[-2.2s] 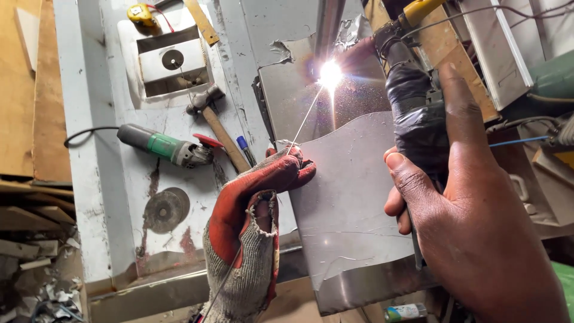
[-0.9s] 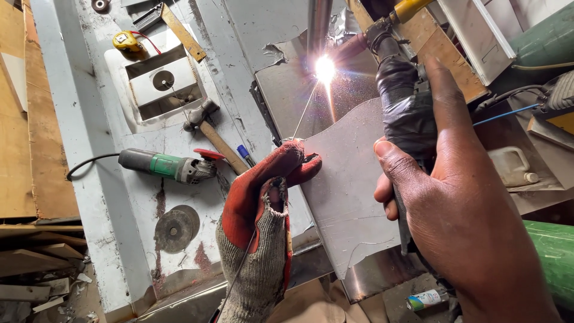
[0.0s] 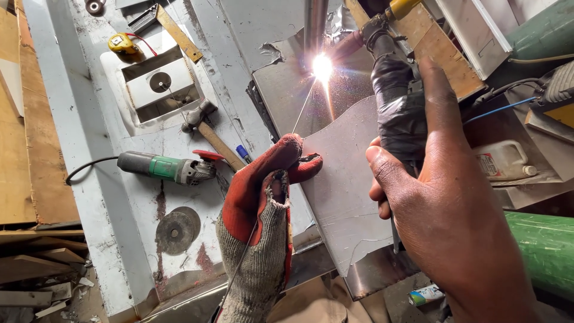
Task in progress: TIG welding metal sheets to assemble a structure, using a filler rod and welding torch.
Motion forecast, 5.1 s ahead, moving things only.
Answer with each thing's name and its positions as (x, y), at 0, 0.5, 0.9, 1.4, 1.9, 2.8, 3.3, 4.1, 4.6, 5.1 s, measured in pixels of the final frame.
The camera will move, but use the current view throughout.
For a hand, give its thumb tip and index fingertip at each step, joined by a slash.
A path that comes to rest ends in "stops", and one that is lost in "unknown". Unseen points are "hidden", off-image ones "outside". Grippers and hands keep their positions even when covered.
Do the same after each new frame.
black taped TIG welding torch: (400, 108) (396, 107) (392, 107) (384, 113) (384, 118) (376, 117) (381, 120) (393, 120) (407, 111) (402, 130)
thin metal filler rod: (271, 188) (268, 186) (262, 182) (255, 178) (256, 176) (249, 169) (247, 170) (221, 188) (212, 166) (202, 150)
long yellow torch back cap: (404, 5) (404, 6) (402, 6) (407, 6) (415, 10) (407, 10) (411, 16) (407, 8) outside (404, 19)
left hand: (275, 177)/(286, 145) (271, 174)/(285, 146) (263, 171)/(278, 141) (261, 167)/(273, 136) (262, 163)/(275, 134) (258, 153)/(273, 124) (252, 156)/(269, 126) (232, 159)/(258, 125) (216, 147)/(250, 116) (198, 133)/(238, 123)
right hand: (375, 149)/(417, 56) (372, 150)/(412, 57) (365, 154)/(418, 61) (358, 157)/(399, 68) (355, 160)/(410, 72) (346, 159)/(400, 71) (345, 154)/(395, 64) (369, 144)/(431, 71) (385, 133)/(442, 50) (383, 154)/(451, 69)

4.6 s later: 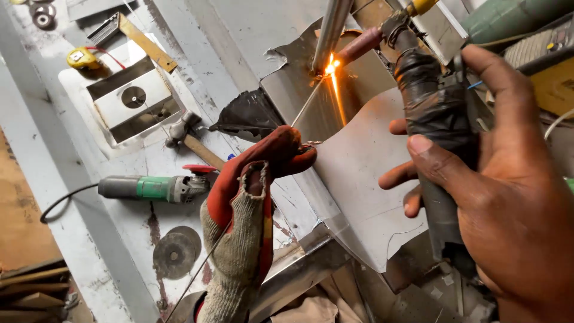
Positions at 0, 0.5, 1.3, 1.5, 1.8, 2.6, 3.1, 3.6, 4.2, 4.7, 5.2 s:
black taped TIG welding torch: (437, 112) (429, 130) (419, 118) (418, 114) (425, 107) (412, 113) (403, 114) (397, 120) (385, 128) (380, 130) (375, 132)
thin metal filler rod: (249, 193) (232, 176) (247, 166) (254, 168) (258, 168) (251, 170) (248, 171) (246, 172) stops
long yellow torch back cap: (424, 4) (422, 22) (414, 12) (408, 9) (408, 12) (405, 20) (402, 23) (408, 26) (414, 31) (418, 35) (410, 38)
left hand: (256, 173)/(276, 133) (230, 160)/(262, 141) (246, 156)/(280, 135) (251, 159)/(285, 140) (256, 157)/(297, 144) (251, 155)/(282, 144) (252, 155)/(289, 145) (248, 157)/(278, 145) (247, 156)/(273, 142) stops
right hand: (418, 136)/(465, 51) (415, 155)/(468, 67) (403, 135)/(451, 56) (404, 129)/(435, 57) (409, 129)/(442, 51) (393, 137)/(435, 64) (378, 147)/(428, 69) (365, 150)/(421, 75) (349, 149)/(412, 81) (344, 150)/(410, 83) (338, 155)/(407, 90)

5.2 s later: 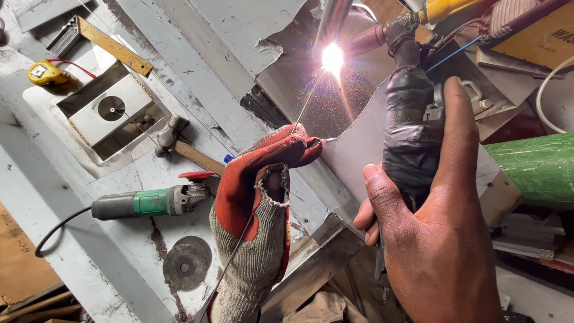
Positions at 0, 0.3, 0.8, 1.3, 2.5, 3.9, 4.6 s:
black taped TIG welding torch: (413, 126) (410, 127) (402, 132) (393, 136) (390, 146) (395, 149) (413, 164)
thin metal filler rod: (265, 192) (261, 193) (244, 190) (233, 190) (230, 186) (229, 189) (171, 254)
long yellow torch back cap: (453, 7) (464, 12) (458, 19) (459, 22) (495, 16) (466, 29) (485, 54)
left hand: (272, 174)/(290, 148) (272, 168)/(289, 139) (254, 168)/(279, 132) (238, 168)/(270, 129) (238, 159)/(272, 119) (255, 156)/(279, 120) (231, 181)/(267, 142)
right hand: (372, 158)/(444, 71) (369, 163)/(442, 78) (362, 171)/(437, 89) (353, 174)/(430, 95) (365, 172)/(422, 126) (376, 163)/(431, 111) (395, 178)/(439, 120)

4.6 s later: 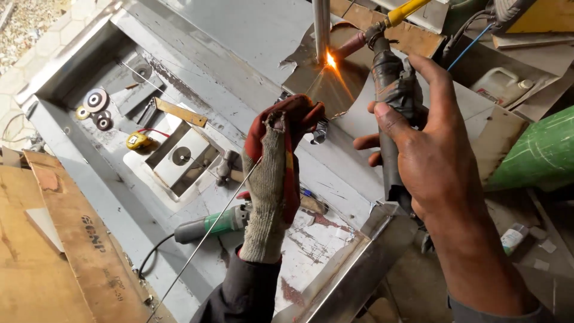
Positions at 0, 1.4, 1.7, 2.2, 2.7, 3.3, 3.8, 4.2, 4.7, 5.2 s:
black taped TIG welding torch: (395, 94) (391, 104) (389, 105) (384, 108) (379, 109) (378, 111) (377, 114) (374, 119) (372, 118) (369, 119)
thin metal filler rod: (247, 179) (233, 192) (231, 191) (230, 191) stops
long yellow torch back cap: (408, 9) hidden hidden (401, 38) (399, 39) (397, 41) (396, 42) (401, 47) (404, 48) (394, 47)
left hand: (275, 121)/(293, 102) (278, 114)/(298, 97) (276, 112)/(299, 99) (279, 113)/(298, 96) (281, 112)/(301, 95) (280, 109)/(302, 95) (283, 112)/(303, 92) (281, 111)/(302, 92) (285, 109)/(300, 90) (287, 105)/(303, 87)
right hand: (383, 105)/(404, 61) (372, 115)/(398, 66) (370, 119)/(397, 68) (362, 118)/(396, 75) (356, 124)/(392, 76) (360, 123)/(398, 80) (354, 124)/(393, 83) (352, 129)/(388, 89) (350, 128)/(390, 90) (345, 129)/(385, 88)

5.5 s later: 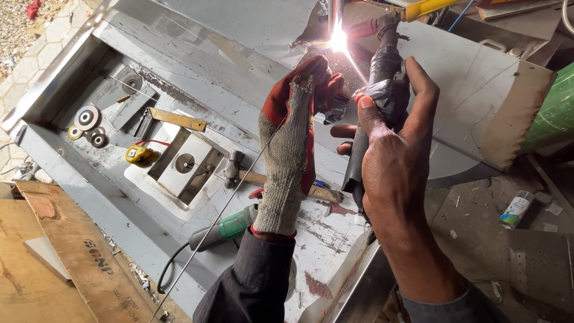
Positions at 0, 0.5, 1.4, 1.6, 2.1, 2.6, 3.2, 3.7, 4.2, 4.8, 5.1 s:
black taped TIG welding torch: (387, 88) (386, 88) (329, 275) outside outside outside outside (116, 255) (97, 217) (111, 211) (104, 205)
thin metal filler rod: (244, 179) (242, 178) outside outside outside outside outside (1, 274) (28, 239) (11, 239) outside
long yellow torch back cap: (429, 6) (414, 4) (320, 203) (146, 300) outside outside (87, 277) (128, 227) (113, 172) (95, 168) (95, 164)
left hand: (303, 79)/(315, 60) (297, 79)/(310, 63) outside/(256, 310) outside outside outside outside (100, 269)/(125, 258) (78, 221)/(115, 224) (89, 217)/(131, 218) (80, 212)/(127, 219)
right hand: (367, 104)/(402, 61) (364, 102)/(403, 54) (305, 308)/(323, 266) outside outside outside (88, 293)/(96, 274) (112, 234)/(142, 237) (120, 172)/(104, 164) (88, 167)/(98, 159) (89, 164)/(99, 155)

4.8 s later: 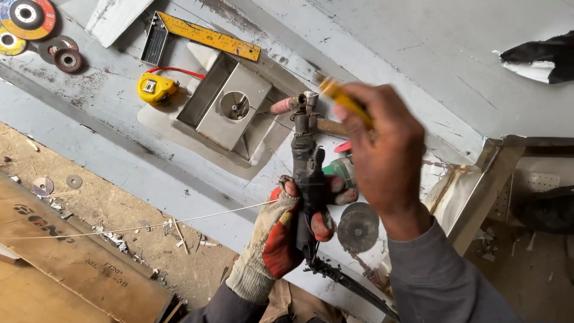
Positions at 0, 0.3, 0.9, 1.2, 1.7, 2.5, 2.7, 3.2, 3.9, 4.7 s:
black taped TIG welding torch: (308, 170) (324, 164) (331, 159) (336, 156) (339, 155) (340, 161) (348, 162) (345, 175) (346, 186) (347, 192)
thin metal filler rod: (152, 225) (151, 237) (188, 219) (181, 209) (177, 199) (218, 255) (230, 264) (225, 256) (245, 261) (248, 267)
long yellow torch back cap: (352, 106) (361, 99) (371, 92) (375, 87) (405, 70) (417, 80) (434, 82) (438, 95) (477, 115) (466, 125)
left hand: (288, 180)/(328, 178) (308, 177)/(354, 182) (310, 175)/(361, 179) (315, 174)/(365, 178) (318, 171)/(369, 175) (342, 191)/(345, 171) (352, 194)/(352, 174) (348, 206)/(350, 183) (351, 217)/(353, 191) (355, 225)/(355, 197)
right hand: (342, 103)/(347, 89) (356, 98)/(366, 84) (364, 92)/(373, 81) (369, 87)/(376, 81) (391, 81)/(403, 70) (411, 92)/(426, 58) (433, 83)/(435, 63) (424, 107)/(435, 79) (470, 120)/(487, 95) (454, 132)/(475, 105)

